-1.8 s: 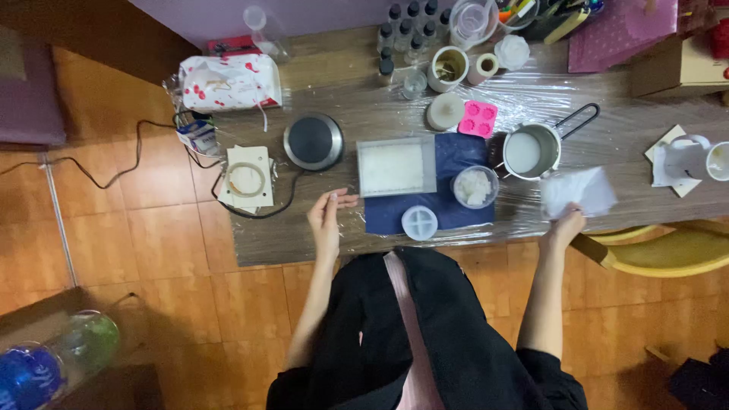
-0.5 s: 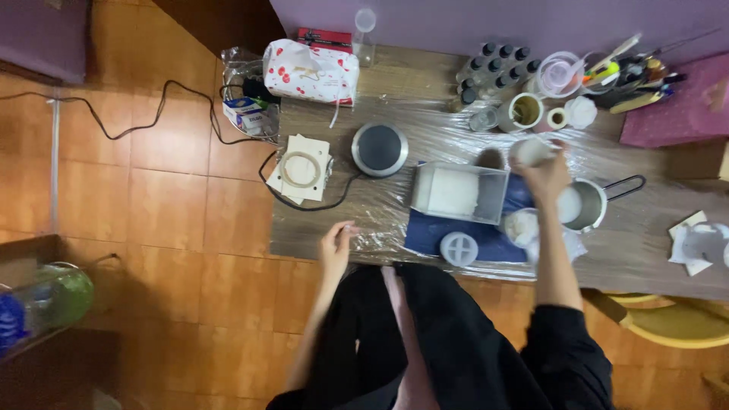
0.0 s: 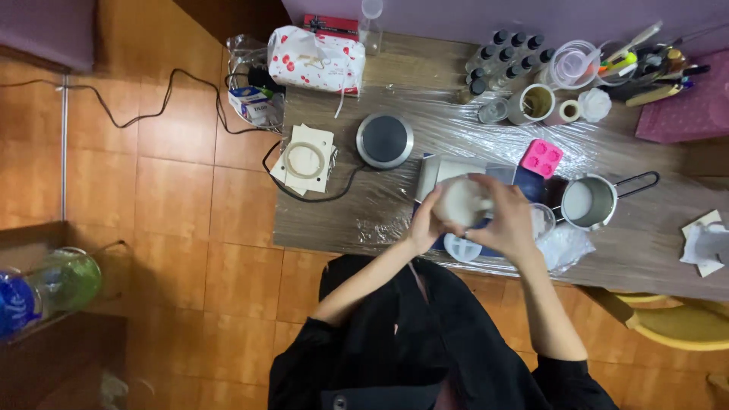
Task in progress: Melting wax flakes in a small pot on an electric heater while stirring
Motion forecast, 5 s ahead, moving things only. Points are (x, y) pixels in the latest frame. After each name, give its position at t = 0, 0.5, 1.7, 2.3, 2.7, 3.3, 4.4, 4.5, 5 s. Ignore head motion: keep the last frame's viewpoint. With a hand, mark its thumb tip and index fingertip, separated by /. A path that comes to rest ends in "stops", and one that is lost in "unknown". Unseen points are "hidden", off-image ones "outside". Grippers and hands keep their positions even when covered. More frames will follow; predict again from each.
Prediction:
white ribbed jar: (453, 204) (472, 209) (480, 208) (468, 221) (476, 221) (488, 229) (473, 216) (472, 214) (469, 229)
white jar lid with knob: (467, 202) (558, 189) (527, 211) (565, 224) (580, 231) (524, 232) (475, 211) (472, 206) (487, 233)
left hand: (443, 181)/(456, 183) (437, 193)/(473, 178) (454, 199)/(472, 185) (434, 210)/(459, 196) (437, 206)/(466, 197) (458, 218)/(482, 198) (425, 195)/(476, 192) (421, 189)/(476, 191) (411, 208)/(460, 197)
right hand: (456, 233)/(470, 176) (590, 187)/(539, 172) (536, 206)/(513, 192) (526, 227)/(522, 187) (605, 232)/(539, 211) (480, 255)/(485, 230) (511, 244)/(537, 189) (499, 246)/(504, 174) (478, 265)/(480, 206)

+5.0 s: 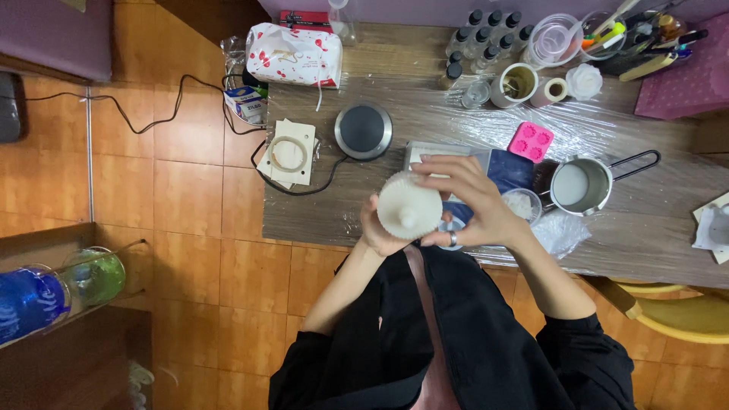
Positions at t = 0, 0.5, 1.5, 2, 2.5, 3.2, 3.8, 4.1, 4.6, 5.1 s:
white ribbed jar: (408, 207) (410, 199) (418, 177) (429, 192) (424, 186) (440, 193) (519, 123) (499, 126) stops
white jar lid with knob: (409, 207) (411, 197) (445, 178) (460, 194) (427, 178) (457, 185) (528, 116) (507, 120) (502, 125) (502, 125)
left hand: (368, 191)/(418, 178) (375, 198)/(420, 156) (446, 192)/(415, 146) (464, 221)/(434, 148) (399, 178)/(426, 165) (409, 176)/(437, 173) (395, 185)/(415, 178) (384, 184)/(398, 178) (411, 177)/(401, 171) (412, 159)/(402, 166)
right hand: (417, 243)/(416, 182) (440, 209)/(434, 196) (433, 215)/(454, 148) (441, 225)/(459, 165) (417, 217)/(447, 149) (446, 215)/(445, 153) (504, 135)/(539, 92) (491, 141)/(518, 92) (498, 147)/(515, 102) (481, 180)/(488, 186)

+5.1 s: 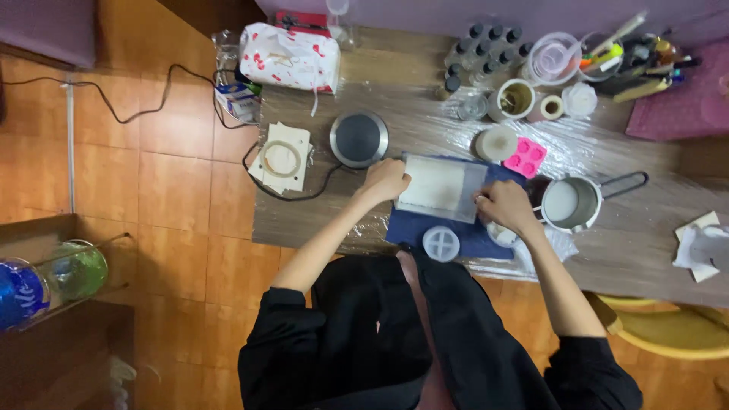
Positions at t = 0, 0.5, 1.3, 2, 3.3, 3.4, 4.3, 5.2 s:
clear rectangular box of wax: (440, 188) (426, 64) (392, 31) (391, 62) stops
round electric heater: (359, 139) (359, 139) (359, 139) (354, 145) (349, 166) stops
pale wooden boards: (282, 157) (282, 157) (282, 157) (282, 157) (290, 155) (285, 156) (357, 167) (387, 15)
roll of tape: (280, 158) (280, 158) (280, 158) (284, 160) (280, 159) (276, 157) (332, 158) (343, 7)
left hand: (408, 176)/(398, 182) (375, 57)/(366, 73) (362, 29)/(354, 32) (304, 158)/(268, 122) (301, 179)/(267, 138) (299, 176)/(263, 142) (347, 183)/(334, 134) (353, 3)/(348, 11)
right hand: (476, 201)/(482, 206) (482, 78)/(486, 97) (437, 47)/(438, 52) (373, 176)/(328, 133) (347, 203)/(349, 144) (358, 206)/(365, 153) (376, 163)/(373, 167) (403, 41)/(422, 25)

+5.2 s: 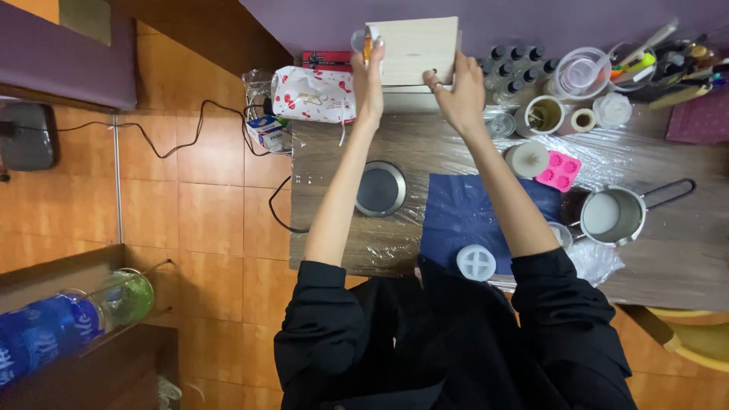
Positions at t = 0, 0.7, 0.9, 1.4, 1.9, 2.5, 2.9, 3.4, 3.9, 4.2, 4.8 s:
roll of tape: (369, 46) (382, 48) (387, 49) (382, 50) (417, 173) (447, 233) (626, 189) (699, 133) outside outside (726, 66)
left hand: (381, 47)/(375, 50) (393, 44)/(383, 45) (398, 48)/(388, 54) (390, 52)/(381, 47) (434, 194)/(403, 139) (433, 226)/(439, 222) (403, 237)/(409, 240) (371, 261)/(382, 270) (388, 253)/(396, 264) (396, 252)/(399, 262) (399, 254)/(403, 261)
right hand: (430, 74)/(447, 56) (423, 96)/(460, 57) (421, 100)/(461, 58) (424, 100)/(468, 47) (445, 186)/(443, 172) (456, 242)/(459, 231) (616, 190)/(623, 177) (723, 137)/outside outside outside (727, 91)/outside

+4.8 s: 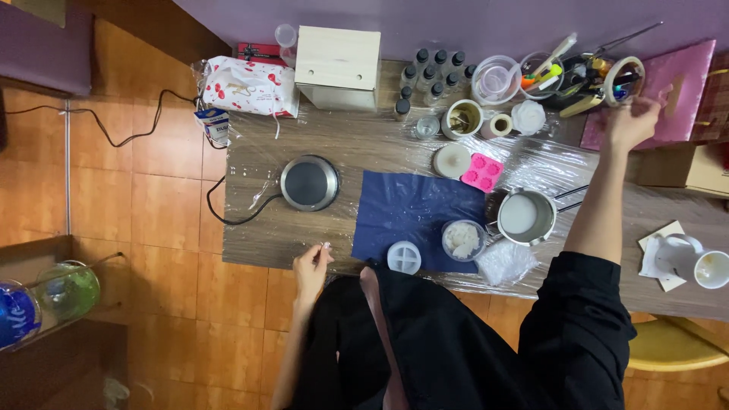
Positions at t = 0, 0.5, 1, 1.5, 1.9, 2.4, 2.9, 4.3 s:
plastic cup of wax flakes: (464, 240) (464, 240) (457, 246) (391, 203) (368, 181) stops
round mold with cross divider: (404, 257) (404, 257) (404, 257) (401, 255) (344, 234) (345, 237) (404, 225) (418, 161)
left hand: (325, 248)/(330, 255) (333, 245)/(331, 237) (383, 246)/(382, 239) (389, 249)/(386, 241) (331, 235)/(328, 233) (330, 234)/(330, 239) (366, 239)/(369, 222) (359, 245)/(364, 238)
right hand: (628, 106)/(634, 98) (572, 126)/(569, 131) (462, 273)/(456, 224) (389, 227)/(393, 179) (360, 205)/(371, 159) (403, 229)/(408, 232) (419, 227)/(424, 229) (422, 199)/(426, 167)

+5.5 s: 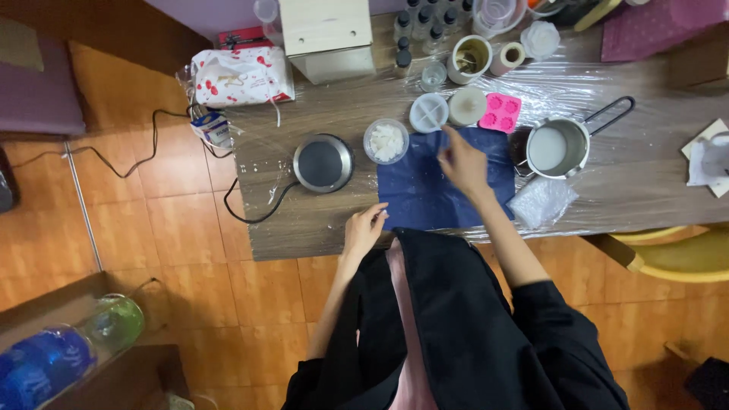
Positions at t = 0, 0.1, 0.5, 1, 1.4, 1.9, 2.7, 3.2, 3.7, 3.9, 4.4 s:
clear plastic bag: (542, 202) (542, 202) (538, 203) (648, 177) (666, 170) stops
small steel pot with black handle: (557, 148) (557, 148) (557, 148) (557, 148) (554, 147) (506, 175) (418, 203) stops
dark blue cloth mat: (439, 180) (439, 180) (439, 180) (439, 180) (439, 180) (439, 180) (439, 180) (456, 177) (450, 181) (446, 184) (441, 183)
left hand: (383, 213)/(387, 207) (379, 212)/(382, 214) (372, 210)/(375, 220) (376, 211)/(378, 219) (378, 213)/(378, 221) (387, 211)/(387, 214) (411, 213)/(412, 194) (380, 194)/(373, 187) (386, 201)/(386, 206) (383, 204)/(383, 210) (377, 181)/(365, 173)
right hand: (445, 155)/(446, 127) (474, 162)/(474, 140) (549, 197)/(573, 198) (647, 202)/(643, 202) (576, 160)/(574, 164) (532, 189)/(533, 184) (513, 185)/(521, 178) (501, 164)/(506, 167) (496, 169)/(500, 169) (492, 172)/(496, 175) (492, 166)/(503, 151)

